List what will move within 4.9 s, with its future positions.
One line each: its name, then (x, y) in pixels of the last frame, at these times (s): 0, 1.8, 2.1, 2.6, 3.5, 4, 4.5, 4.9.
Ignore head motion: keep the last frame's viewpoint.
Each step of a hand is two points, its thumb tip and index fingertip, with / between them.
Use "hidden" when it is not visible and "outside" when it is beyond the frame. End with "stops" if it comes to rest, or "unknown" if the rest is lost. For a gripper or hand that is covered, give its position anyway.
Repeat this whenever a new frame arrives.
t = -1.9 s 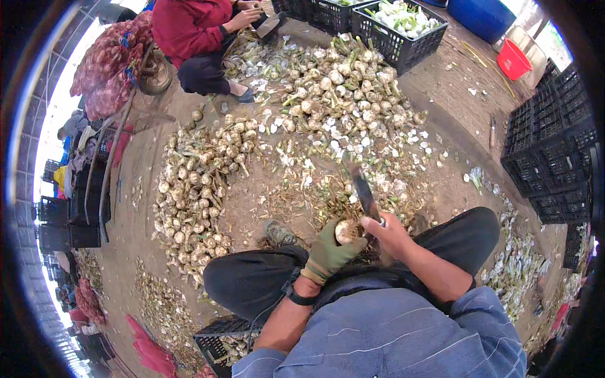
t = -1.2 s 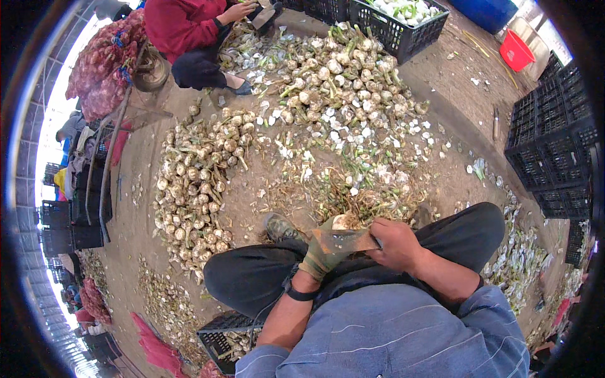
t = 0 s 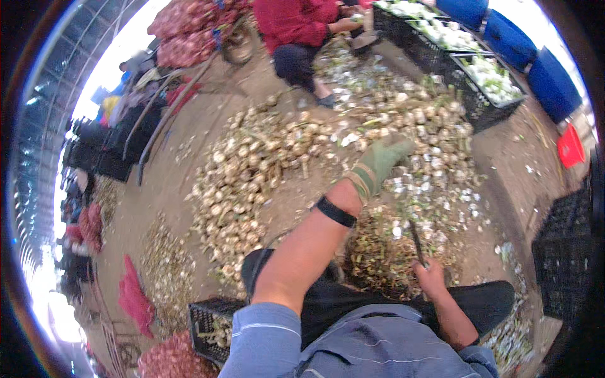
broad-bladed knife: (417, 243) (409, 268) (399, 275) (391, 285) (444, 237) (416, 268) (412, 258) (422, 242)
garlic bulb with dry stalk: hidden (353, 238) (394, 256) (397, 265) (414, 254) (383, 274) (378, 279) hidden
left hand: (410, 142)/(407, 139) (355, 248)/(355, 232) (394, 276)/(402, 264) (394, 281)/(404, 269) (387, 263)/(385, 244) (391, 263)/(392, 257) (388, 259)/(394, 261) (382, 111)/(386, 111)
right hand: (414, 263)/(415, 267) (402, 275)/(416, 274) (406, 292)/(421, 282) (403, 295)/(416, 282) (414, 267)/(423, 259) (406, 276)/(413, 276) (412, 272)/(416, 271) (426, 265)/(426, 266)

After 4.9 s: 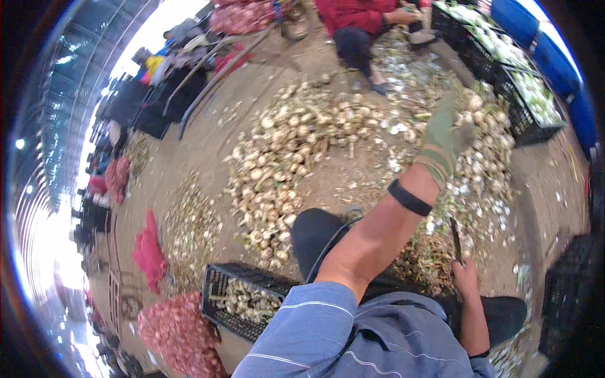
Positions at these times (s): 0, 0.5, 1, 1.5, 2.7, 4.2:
broad-bladed knife: (456, 240) (440, 251) (449, 261) (446, 266) (443, 270) (476, 232)
garlic bulb with stalk: hidden hidden hidden (335, 177) (454, 247) (418, 229)
left hand: (448, 100)/(449, 103) (272, 212)/(272, 213) (308, 232)/(305, 237) (330, 192)/(333, 178) (445, 271)/(456, 248) (433, 236)/(426, 221)
right hand: (454, 264)/(454, 265) (445, 271)/(449, 274) (450, 277)/(456, 274) (442, 268)/(449, 268) (447, 285)/(462, 278) (462, 251)/(454, 254)

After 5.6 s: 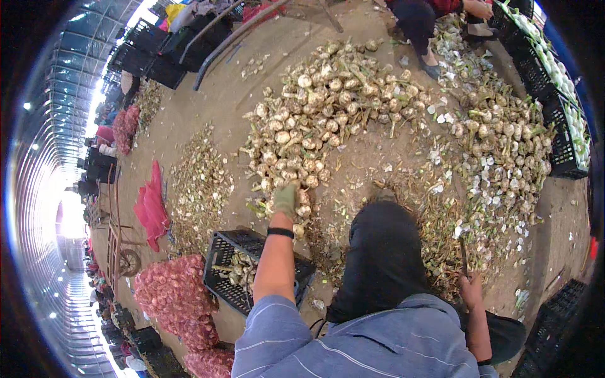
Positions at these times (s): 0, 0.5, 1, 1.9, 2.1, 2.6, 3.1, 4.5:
broad-bladed knife: (463, 257) (466, 268) (460, 258) (487, 281) (470, 277) (473, 292) (504, 256) (456, 268)
garlic bulb with stalk: hidden hidden (338, 214) (457, 289) (454, 299) (455, 281) (471, 279) (468, 268)
left hand: (297, 184)/(293, 184) (300, 208)/(297, 213) (334, 201)/(341, 199) (483, 288)/(479, 282) (484, 290)/(484, 283) (464, 258)/(466, 253) (470, 294)/(477, 272) (470, 281)/(471, 276)
right hand: (463, 277)/(462, 278) (462, 285)/(464, 288) (461, 278)/(462, 281) (483, 292)/(485, 289) (466, 284)/(466, 284) (456, 296)/(467, 282) (489, 272)/(478, 269) (455, 282)/(457, 282)

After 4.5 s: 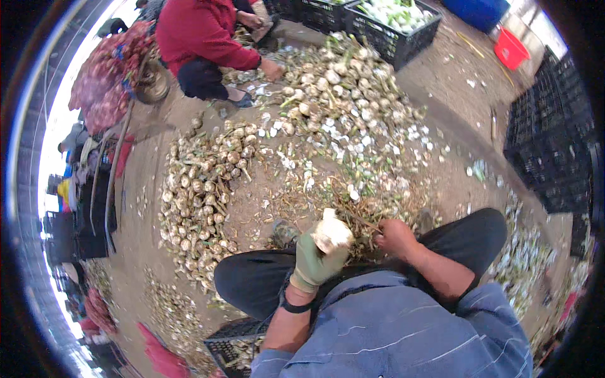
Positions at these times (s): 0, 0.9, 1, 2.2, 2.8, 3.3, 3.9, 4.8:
broad-bladed knife: (369, 225) (376, 211) (375, 212) (382, 221) (372, 213) (371, 225) (366, 229) (368, 242)
garlic bulb with green stalk: hidden hidden hidden (236, 247) (288, 249) (317, 260) (327, 270) (349, 248)
left hand: (345, 242)/(344, 237) (196, 235)/(200, 235) (204, 246)/(208, 247) (230, 249)/(235, 239) (306, 226)/(302, 217) (335, 242)/(329, 223) (343, 242)/(348, 238) (343, 227)/(350, 220)
right hand: (377, 236)/(383, 233) (387, 227)/(391, 228) (388, 227)/(392, 227) (382, 228)/(390, 225) (365, 222)/(375, 223) (371, 234)/(377, 231) (366, 239)/(373, 236) (354, 259)/(357, 237)

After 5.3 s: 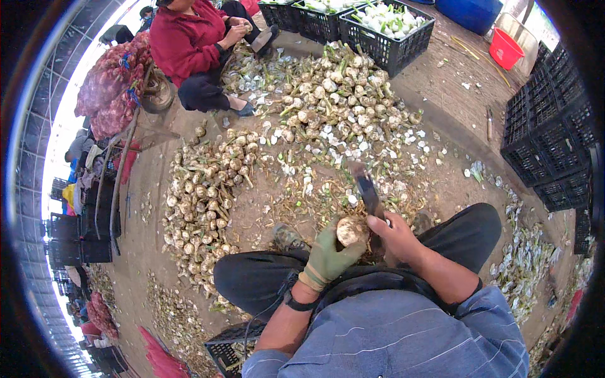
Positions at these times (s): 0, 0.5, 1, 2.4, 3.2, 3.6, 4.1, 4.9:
broad-bladed knife: (369, 195) (352, 249) (351, 250) (376, 215) (386, 212) (374, 214) (375, 213) (357, 208)
small white garlic bulb: hidden hidden hidden hidden hidden (222, 252) (212, 259) (209, 294)
left hand: (359, 240)/(357, 223) (355, 247)/(351, 229) (352, 250)/(351, 237) (174, 193)/(183, 182) (267, 275)/(264, 282) (214, 255)/(223, 247) (210, 264)/(208, 247) (213, 299)/(214, 291)
right hand: (369, 221)/(366, 227) (370, 257)/(376, 242) (367, 255)/(371, 241) (386, 232)/(392, 229) (400, 226)/(406, 227) (386, 229)/(394, 226) (386, 229)/(393, 224) (369, 226)/(379, 225)

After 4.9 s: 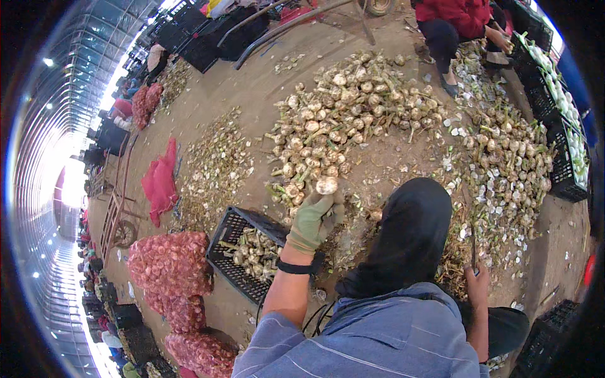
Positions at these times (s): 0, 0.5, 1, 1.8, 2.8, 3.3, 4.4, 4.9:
broad-bladed knife: (474, 246) (478, 251) (481, 253) (478, 245) (483, 275) (507, 232) (498, 281) (470, 281)
small white garlic bulb: (327, 185) (374, 173) (403, 193) hidden hidden hidden hidden hidden
garlic bulb: (375, 215) (375, 215) (375, 215) (375, 215) (375, 215) (381, 166) (482, 263) (475, 260)
left hand: (328, 193)/(334, 187) (362, 181)/(381, 193) (403, 206)/(406, 199) (274, 260)/(269, 257) (323, 221)/(311, 216) (383, 169)/(379, 159) (485, 285)/(505, 259) (480, 274)/(487, 263)
right hand: (468, 266)/(471, 272) (471, 270)/(473, 275) (471, 271)/(475, 280) (471, 265)/(472, 268) (474, 283)/(479, 283) (501, 247)/(499, 252) (488, 290)/(496, 291) (469, 295)/(485, 290)

